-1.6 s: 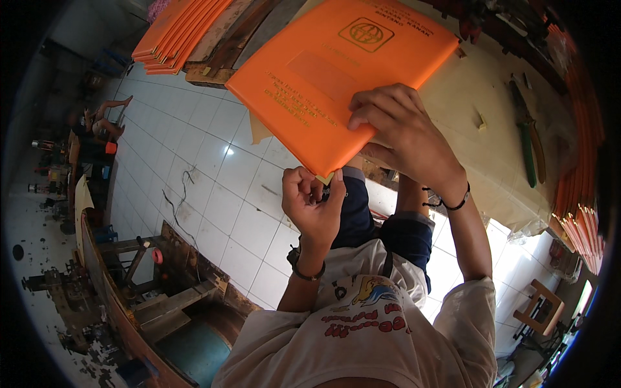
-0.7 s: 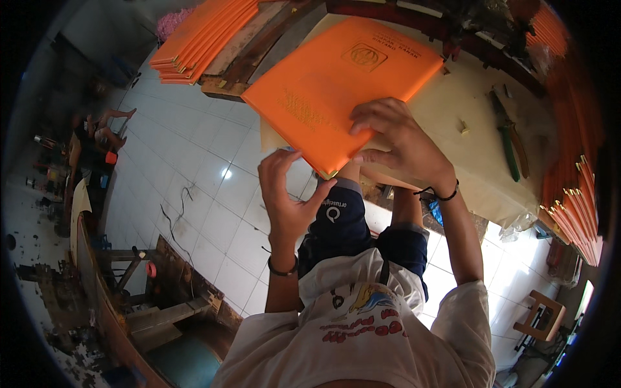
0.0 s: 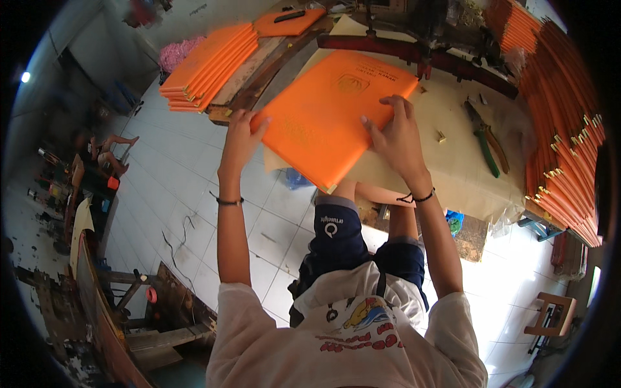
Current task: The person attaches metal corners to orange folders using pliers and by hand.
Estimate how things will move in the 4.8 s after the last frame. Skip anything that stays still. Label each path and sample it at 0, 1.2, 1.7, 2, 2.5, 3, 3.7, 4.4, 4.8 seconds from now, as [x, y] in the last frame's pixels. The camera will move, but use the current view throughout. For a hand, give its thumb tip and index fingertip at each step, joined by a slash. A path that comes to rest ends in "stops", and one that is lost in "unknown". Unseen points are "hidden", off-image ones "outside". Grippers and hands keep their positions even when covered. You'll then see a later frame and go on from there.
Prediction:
orange folder with gold print: [332, 114] [337, 144] [333, 147] [330, 142] [273, 161] [286, 152] [265, 142] [252, 155] [241, 159]
gold metal corner: [330, 189] hidden hidden hidden [157, 261] [172, 249] hidden hidden hidden
left hand: [269, 121]/[258, 112] [301, 215]/[313, 196] [316, 227]/[302, 191] [318, 232]/[290, 189] [248, 223]/[240, 203] [247, 226]/[248, 203] [274, 227]/[285, 201] [272, 229]/[271, 202] [243, 241]/[232, 219]
right hand: [366, 118]/[388, 98] [408, 183]/[395, 170] [405, 185]/[396, 169] [387, 205]/[394, 161] [398, 188]/[395, 171] [372, 209]/[382, 144] [225, 218]/[224, 177] [291, 209]/[283, 161] [304, 188]/[302, 159]

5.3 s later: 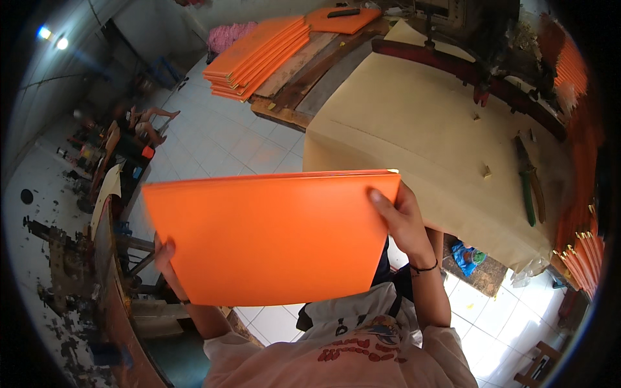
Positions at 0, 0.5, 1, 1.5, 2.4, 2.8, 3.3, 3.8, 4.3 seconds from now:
orange folder with gold print: [277, 238] [334, 193] [361, 155] [359, 167] [349, 173] [357, 162] [368, 152] [366, 145] [365, 158]
gold metal corner: [394, 172] [456, 211] [449, 191] [439, 179] hidden hidden hidden hidden [398, 264]
left hand: [160, 239]/[172, 215] [258, 120]/[264, 105] [308, 60]/[308, 54] [323, 72]/[325, 69] [338, 70]/[333, 75] [374, 69]/[364, 71] [412, 83]/[405, 78] [419, 81]/[414, 78] [423, 81]/[415, 71]
right hand: [371, 196]/[367, 173] [430, 211]/[422, 202] [414, 182]/[416, 177] [420, 176]/[441, 163] [414, 204]/[421, 194] [406, 222]/[412, 206] [400, 227]/[403, 216] [389, 221]/[396, 198] [449, 177]/[443, 167]

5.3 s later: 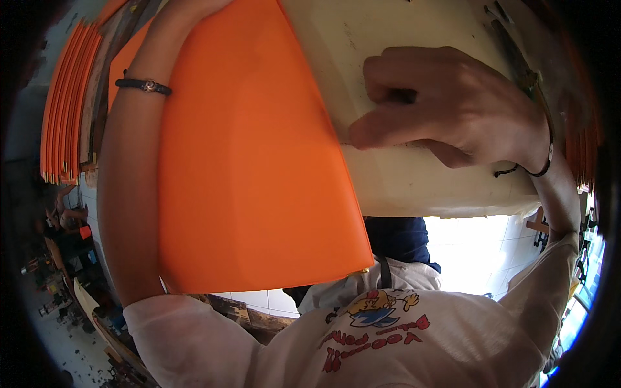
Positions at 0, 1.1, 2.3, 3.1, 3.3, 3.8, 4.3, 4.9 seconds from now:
orange folder with gold print: hidden [249, 152] [241, 139] [234, 144] [232, 144] [232, 143] [213, 162] [221, 166]
gold metal corner: hidden [370, 269] [351, 266] [349, 270] [347, 268] [345, 267] [317, 289] [333, 283]
right hand: [402, 133]/[378, 135] [422, 130]/[384, 139] [418, 124]/[401, 142] [435, 148]/[377, 155] [442, 152]/[382, 155] [401, 153]/[345, 141] [402, 160]/[360, 151] [402, 149]/[359, 146]

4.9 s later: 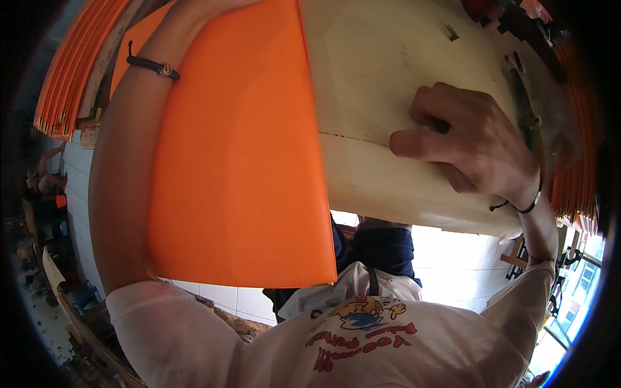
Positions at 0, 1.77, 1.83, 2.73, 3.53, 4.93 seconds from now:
orange folder with gold print: [233, 145] [238, 149] [237, 149] [230, 141] [231, 140] [208, 126]
gold metal corner: [332, 283] [339, 288] [339, 288] [332, 284] [331, 280] [295, 262]
right hand: [429, 155]/[399, 142] [428, 146]/[399, 142] [427, 147]/[400, 142] [425, 142]/[384, 132] [419, 140]/[378, 130] [422, 133]/[367, 115]

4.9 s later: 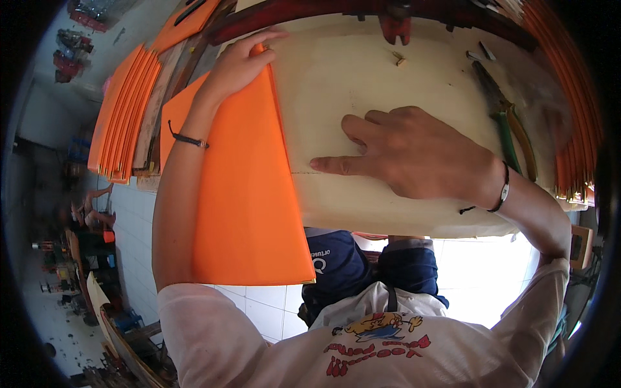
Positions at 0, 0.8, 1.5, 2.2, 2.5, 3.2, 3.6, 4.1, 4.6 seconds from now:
orange folder with gold print: [238, 179] [235, 169] [234, 171] [234, 177] [234, 174] [226, 180] [230, 173] [248, 139] [250, 125]
gold metal corner: [400, 59] [400, 59] hidden hidden hidden hidden hidden hidden [392, 134]
gold metal corner: [311, 281] [305, 280] [308, 279] [307, 262] [308, 253] [313, 272] [312, 270] [361, 162] [377, 135]
left hand: [275, 52]/[286, 33] [266, 58]/[280, 38] [257, 44]/[269, 41] [269, 50]/[257, 41] [256, 53]/[251, 45] [290, 240]/[276, 183] [286, 268]/[289, 209] [309, 180]/[336, 111] [355, 151]/[355, 96]
right hand: [382, 165]/[331, 162] [425, 82]/[419, 78] [405, 124]/[407, 113] [402, 116]/[399, 102] [402, 117]/[400, 104] [405, 118]/[404, 104] [407, 117]/[407, 105] [406, 120]/[404, 109] [402, 137]/[403, 122]

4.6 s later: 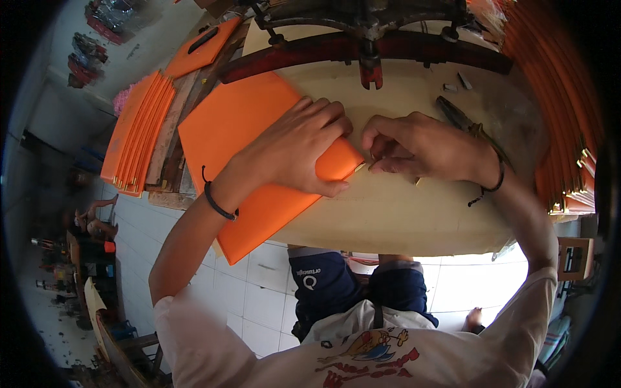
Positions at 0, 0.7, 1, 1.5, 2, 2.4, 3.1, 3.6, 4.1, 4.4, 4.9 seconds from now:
gold metal corner: [370, 166] [369, 163] [370, 157] [367, 155] [363, 151] [365, 155] [367, 148] [358, 153] stops
left hand: [341, 180]/[342, 133] [344, 175]/[344, 131] [345, 176]/[344, 133] [349, 181]/[345, 133] [345, 165]/[338, 131] [346, 180]/[345, 133] [346, 178]/[343, 133] [343, 180]/[343, 133] [347, 178]/[345, 132] [349, 180]/[347, 136] [349, 168]/[351, 140]
right hand: [379, 168]/[381, 155] [380, 169]/[386, 155] [375, 170]/[378, 154] [369, 171]/[371, 150] [370, 164]/[367, 148] [370, 171]/[369, 150] [369, 169]/[365, 145] [363, 167]/[364, 145] [369, 165]/[367, 143] [371, 161]/[367, 146] [373, 157]/[369, 146]

